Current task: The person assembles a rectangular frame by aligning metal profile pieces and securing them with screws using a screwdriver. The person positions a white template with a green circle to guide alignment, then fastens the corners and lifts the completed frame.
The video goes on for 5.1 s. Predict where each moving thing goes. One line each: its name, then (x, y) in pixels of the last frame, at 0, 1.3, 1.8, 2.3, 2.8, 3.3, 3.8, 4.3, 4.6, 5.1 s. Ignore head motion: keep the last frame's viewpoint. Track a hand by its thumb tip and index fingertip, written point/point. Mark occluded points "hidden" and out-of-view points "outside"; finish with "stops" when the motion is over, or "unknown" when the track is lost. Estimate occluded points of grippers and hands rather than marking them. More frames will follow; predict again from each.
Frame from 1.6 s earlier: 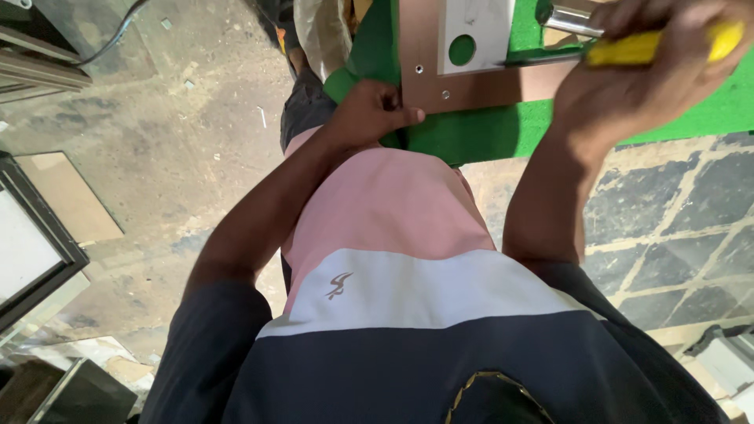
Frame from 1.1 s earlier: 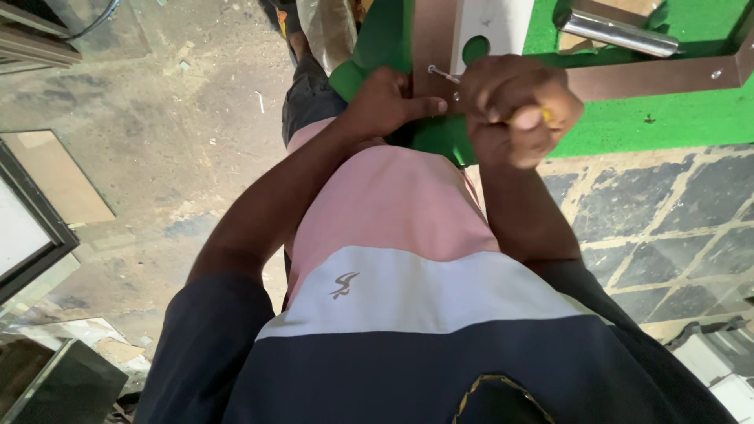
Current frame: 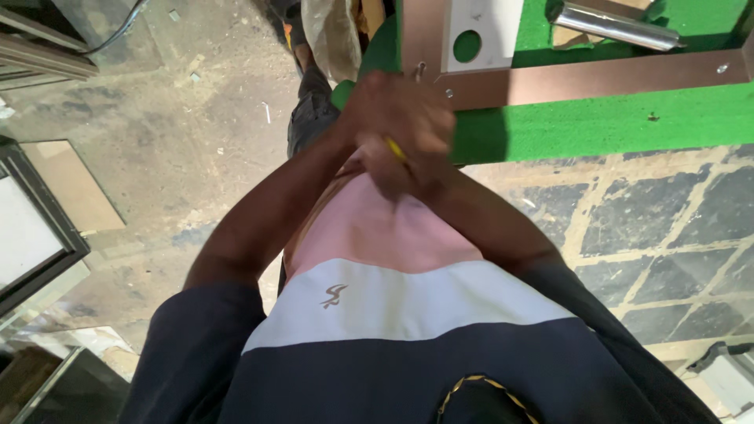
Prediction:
shiny steel cylindrical driver: (617, 28) (617, 28) (617, 28) (617, 28) (617, 28) (617, 28) (617, 2) (525, 65) (524, 61) (485, 69)
left hand: (421, 95)/(403, 98) (434, 107)/(424, 105) (419, 118)/(403, 115) (409, 112)/(393, 109) (414, 111)/(395, 107) (414, 109)/(395, 105) (417, 82)/(400, 98) (412, 54)/(399, 92) (411, 53)/(398, 92) (412, 60)/(399, 90)
right hand: (363, 129)/(369, 116) outside unknown

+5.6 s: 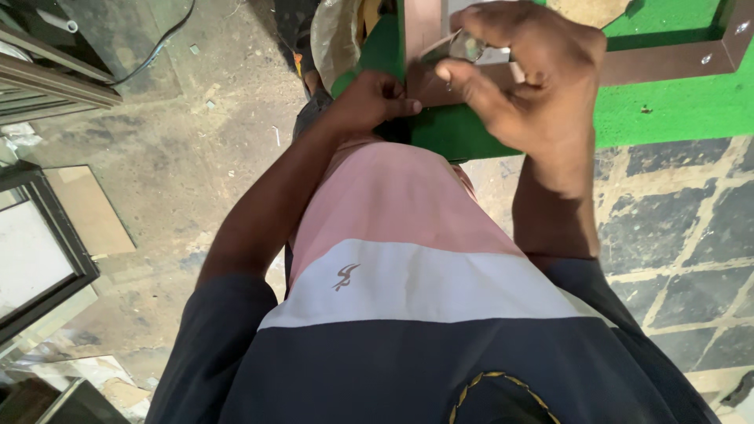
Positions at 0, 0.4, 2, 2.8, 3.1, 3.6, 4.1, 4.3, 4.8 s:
shiny steel cylindrical driver: (448, 51) (471, 35) hidden outside outside outside outside outside outside
left hand: (418, 109)/(395, 111) (422, 94)/(398, 100) (409, 55)/(387, 63) (410, 50)/(388, 58) (406, 47)/(391, 51) (407, 57)/(393, 58) (405, 58)/(397, 60) (397, 53)/(389, 56) (391, 46)/(383, 45)
right hand: (450, 62)/(481, 35) (450, 20)/(477, 18) unknown

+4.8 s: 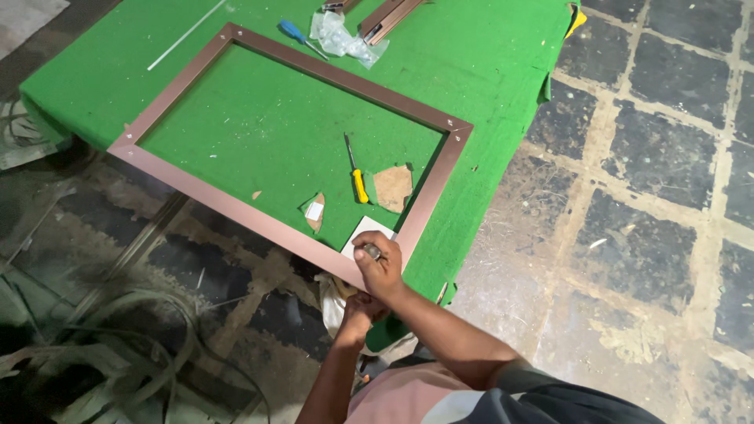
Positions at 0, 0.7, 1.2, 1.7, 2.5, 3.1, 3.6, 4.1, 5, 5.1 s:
shiny steel cylindrical driver: (371, 254) (370, 264) (364, 263) (365, 268) (359, 275) (360, 273) (376, 260) (369, 260) (356, 261) (355, 263)
left hand: (386, 299)/(383, 304) (386, 302)/(385, 307) (386, 298)/(386, 302) (383, 299)/(385, 299) (381, 307)/(381, 300) (383, 295)/(382, 293) (400, 290)/(399, 290) (404, 287)/(401, 291) (403, 275)/(378, 269) (405, 268)/(385, 265)
right hand: (349, 253)/(349, 249) (359, 268)/(341, 255) (351, 271)/(344, 268) (347, 267)/(354, 269) (348, 280)/(347, 278) (341, 270)/(348, 274) (363, 255)/(367, 258) unknown

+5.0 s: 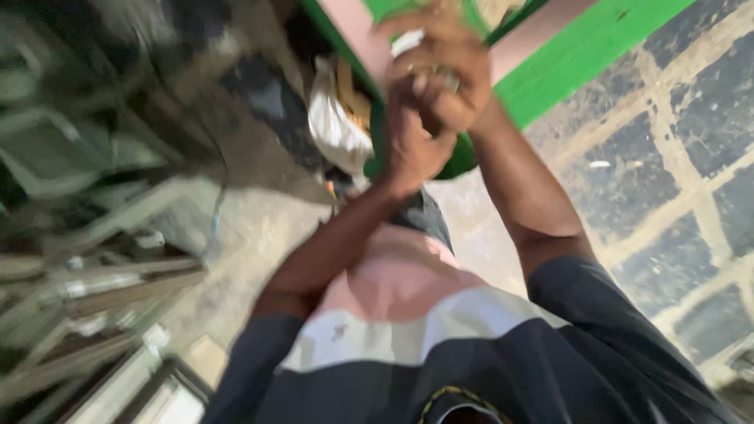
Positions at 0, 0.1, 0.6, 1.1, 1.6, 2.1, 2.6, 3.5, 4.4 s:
shiny steel cylindrical driver: (436, 79) (432, 82) (410, 111) (416, 98) (405, 90) (507, 115) (502, 106) (489, 94) (478, 101)
left hand: (447, 118)/(422, 96) (447, 108)/(425, 92) (401, 123)/(411, 120) (414, 103)/(406, 84) (401, 109)/(409, 85) (406, 109)/(387, 117) (412, 114)/(402, 127) (429, 135)/(414, 144) (410, 145)/(400, 140)
right hand: (422, 93)/(400, 76) (425, 105)/(394, 102) (394, 87)/(403, 103) (409, 142)/(399, 132) (382, 79)/(386, 85) (552, 101)/(526, 111) (572, 81)/(545, 96) (504, 79)/(496, 84) (495, 79)/(463, 80)

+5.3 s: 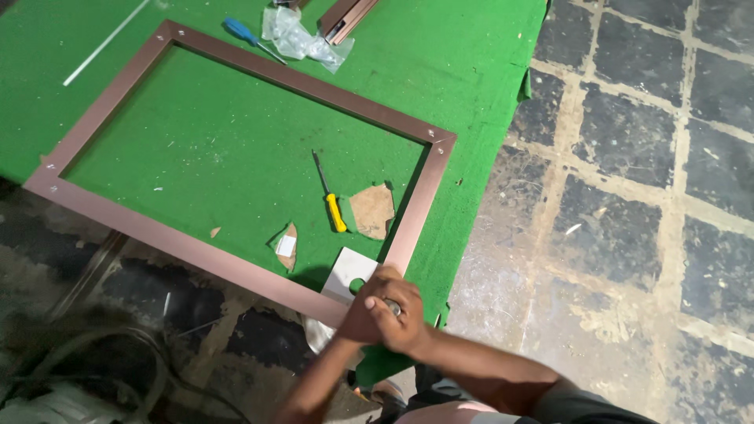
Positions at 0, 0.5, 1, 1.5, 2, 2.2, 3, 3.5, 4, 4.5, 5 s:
shiny steel cylindrical driver: (391, 307) (377, 323) (392, 309) (374, 331) (380, 304) (375, 316) (412, 344) (471, 308) (441, 292) (375, 297) (382, 286)
rectangular copper-coloured metal frame: (245, 161) (245, 161) (245, 161) (245, 161) (245, 161) (245, 161) (245, 161) (359, 284) (369, 286) (362, 285) (376, 280)
left hand: (404, 306)/(401, 296) (401, 306)/(398, 293) (407, 295)/(402, 291) (408, 310)/(402, 311) (404, 295)/(395, 290) (400, 293)/(392, 289) (406, 354)/(401, 337) (367, 314)/(356, 339) (383, 317)/(383, 327) (383, 311)/(386, 321) (362, 292)/(386, 314)
right hand: (370, 301)/(376, 303) (363, 345)/(371, 340) (375, 312)/(372, 313) (363, 342)/(373, 344) (370, 320)/(366, 322) (381, 349)/(389, 342) (422, 357)/(424, 340) (466, 315)/(462, 307) (438, 282)/(443, 281) (380, 281)/(382, 292) (384, 259)/(392, 275)

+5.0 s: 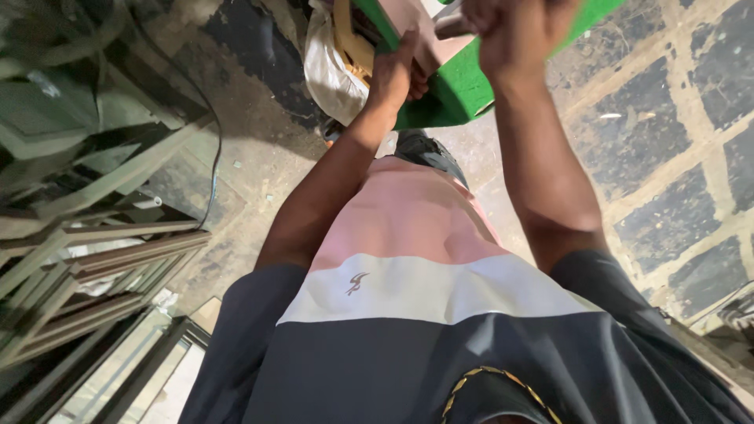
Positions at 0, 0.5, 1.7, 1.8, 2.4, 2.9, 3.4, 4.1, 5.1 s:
shiny steel cylindrical driver: (477, 16) (486, 52) (473, 7) (498, 21) (548, 75) (535, 43) outside outside outside
rectangular copper-coloured metal frame: (430, 29) (437, 31) (430, 16) (429, 14) outside outside outside outside outside
left hand: (412, 31)/(420, 78) (415, 30)/(421, 76) (437, 65)/(424, 75) (435, 66)/(428, 71) (420, 36)/(411, 35) (435, 37)/(402, 31) (436, 35)/(392, 32) (435, 36)/(397, 29) (430, 30)/(404, 21)
right hand: outside/(499, 9) (504, 33)/(497, 52) outside/(480, 1) outside/(524, 4) (559, 56)/(532, 63) (531, 47)/(518, 49) outside outside outside

